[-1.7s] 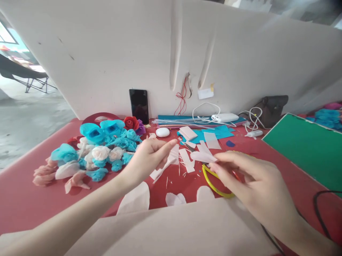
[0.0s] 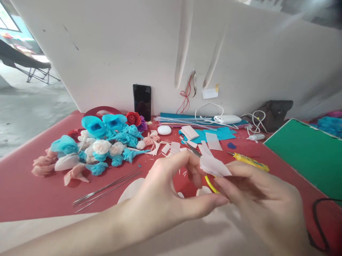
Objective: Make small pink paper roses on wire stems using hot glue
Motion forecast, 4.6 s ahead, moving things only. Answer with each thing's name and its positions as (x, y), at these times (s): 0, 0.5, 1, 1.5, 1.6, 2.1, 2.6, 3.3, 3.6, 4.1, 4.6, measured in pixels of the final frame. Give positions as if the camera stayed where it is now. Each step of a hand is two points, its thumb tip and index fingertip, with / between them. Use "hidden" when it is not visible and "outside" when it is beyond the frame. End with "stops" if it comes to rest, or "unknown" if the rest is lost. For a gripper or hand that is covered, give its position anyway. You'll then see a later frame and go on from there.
pale pink paper petal: (215, 166) (225, 163) (215, 163) (212, 175) (211, 173) (209, 168) (212, 174) (209, 172) (207, 171) (206, 176) (210, 180)
left hand: (223, 195)/(207, 184) (196, 174)/(187, 198) (199, 172)/(208, 169) (217, 184)/(230, 191) (215, 184)/(229, 188) (215, 181)/(220, 192) (217, 189)/(226, 195) (217, 184)/(212, 193) (220, 182)/(211, 191) (220, 182)/(211, 185) (213, 189)/(219, 195)
right hand: (218, 182)/(219, 184) (229, 177)/(229, 178) (216, 176)/(217, 176) (211, 184)/(211, 185) (211, 185)/(212, 183) (215, 181)/(213, 195) (212, 185)/(214, 203) (209, 185)/(207, 196) (204, 190)/(201, 191) (205, 187)/(208, 200) (214, 190)/(218, 205)

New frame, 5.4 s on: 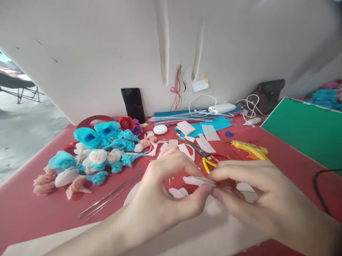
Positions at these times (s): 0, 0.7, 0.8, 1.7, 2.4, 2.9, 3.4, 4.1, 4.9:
pale pink paper petal: (199, 181) (201, 175) (201, 175) (200, 179) (193, 175) (187, 164) (171, 147) (164, 142) (175, 151)
left hand: (206, 187)/(202, 191) (207, 181)/(214, 184) (207, 180)/(214, 185) (204, 181)/(205, 190) (199, 176)/(201, 185) (190, 164)/(192, 172) (174, 148)/(173, 152) (168, 143)/(167, 148) (181, 150)/(181, 157)
right hand: (208, 188)/(218, 201) (212, 180)/(217, 185) (213, 180)/(217, 185) (216, 180)/(216, 183) (225, 173)/(223, 182) (216, 141)/(219, 154) (214, 143)/(213, 153) (206, 157)/(212, 164) (207, 156)/(211, 162)

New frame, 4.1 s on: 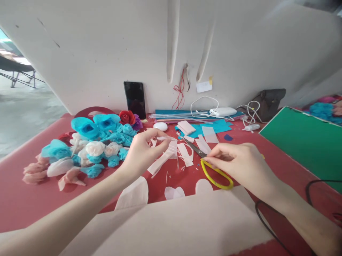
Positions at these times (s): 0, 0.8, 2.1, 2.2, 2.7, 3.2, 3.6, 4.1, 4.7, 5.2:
pale pink paper petal: (166, 139) (176, 149) (199, 173) (200, 174) (200, 179) (200, 177) (198, 177) (205, 186) (197, 174) (197, 181)
left hand: (169, 140)/(168, 146) (183, 149)/(182, 156) (200, 177)/(209, 181) (201, 178)/(211, 182) (202, 183)/(209, 187) (202, 182)/(210, 184) (200, 179)/(208, 184) (194, 177)/(199, 187) (198, 179)/(207, 181) (198, 184)/(202, 187)
right hand: (207, 158)/(212, 165) (209, 156)/(212, 163) (211, 180)/(215, 192) (212, 180)/(215, 193) (210, 185)/(217, 196) (209, 183)/(215, 194) (205, 181)/(207, 189) (206, 177)/(202, 181) (209, 182)/(210, 189) (208, 188)/(214, 198)

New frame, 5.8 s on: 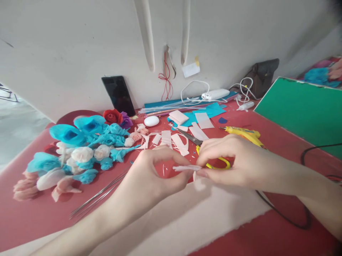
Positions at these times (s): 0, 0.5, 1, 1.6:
right hand: (198, 175)/(204, 181) (194, 178)/(200, 182) (195, 175)/(200, 184) (195, 169)/(195, 176)

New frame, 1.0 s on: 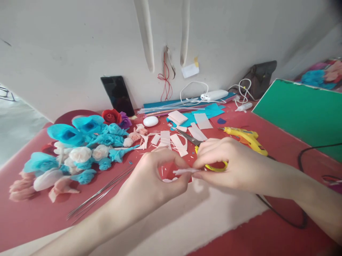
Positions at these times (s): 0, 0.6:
left hand: (185, 175)/(188, 179) (185, 168)/(190, 172)
right hand: (193, 175)/(199, 184) (193, 170)/(193, 176)

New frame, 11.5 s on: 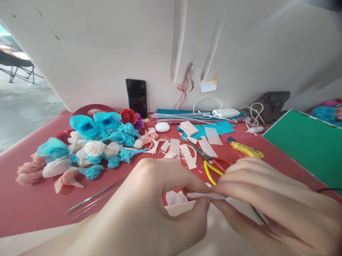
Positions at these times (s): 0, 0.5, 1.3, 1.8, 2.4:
left hand: (188, 202)/(225, 205) (194, 199)/(213, 213) (199, 203)/(231, 216) (199, 204)/(232, 216) (197, 205)/(241, 207)
right hand: (220, 194)/(219, 199) (222, 193)/(219, 200) (219, 195)/(221, 195) (223, 202)/(224, 198) (220, 203)/(219, 200)

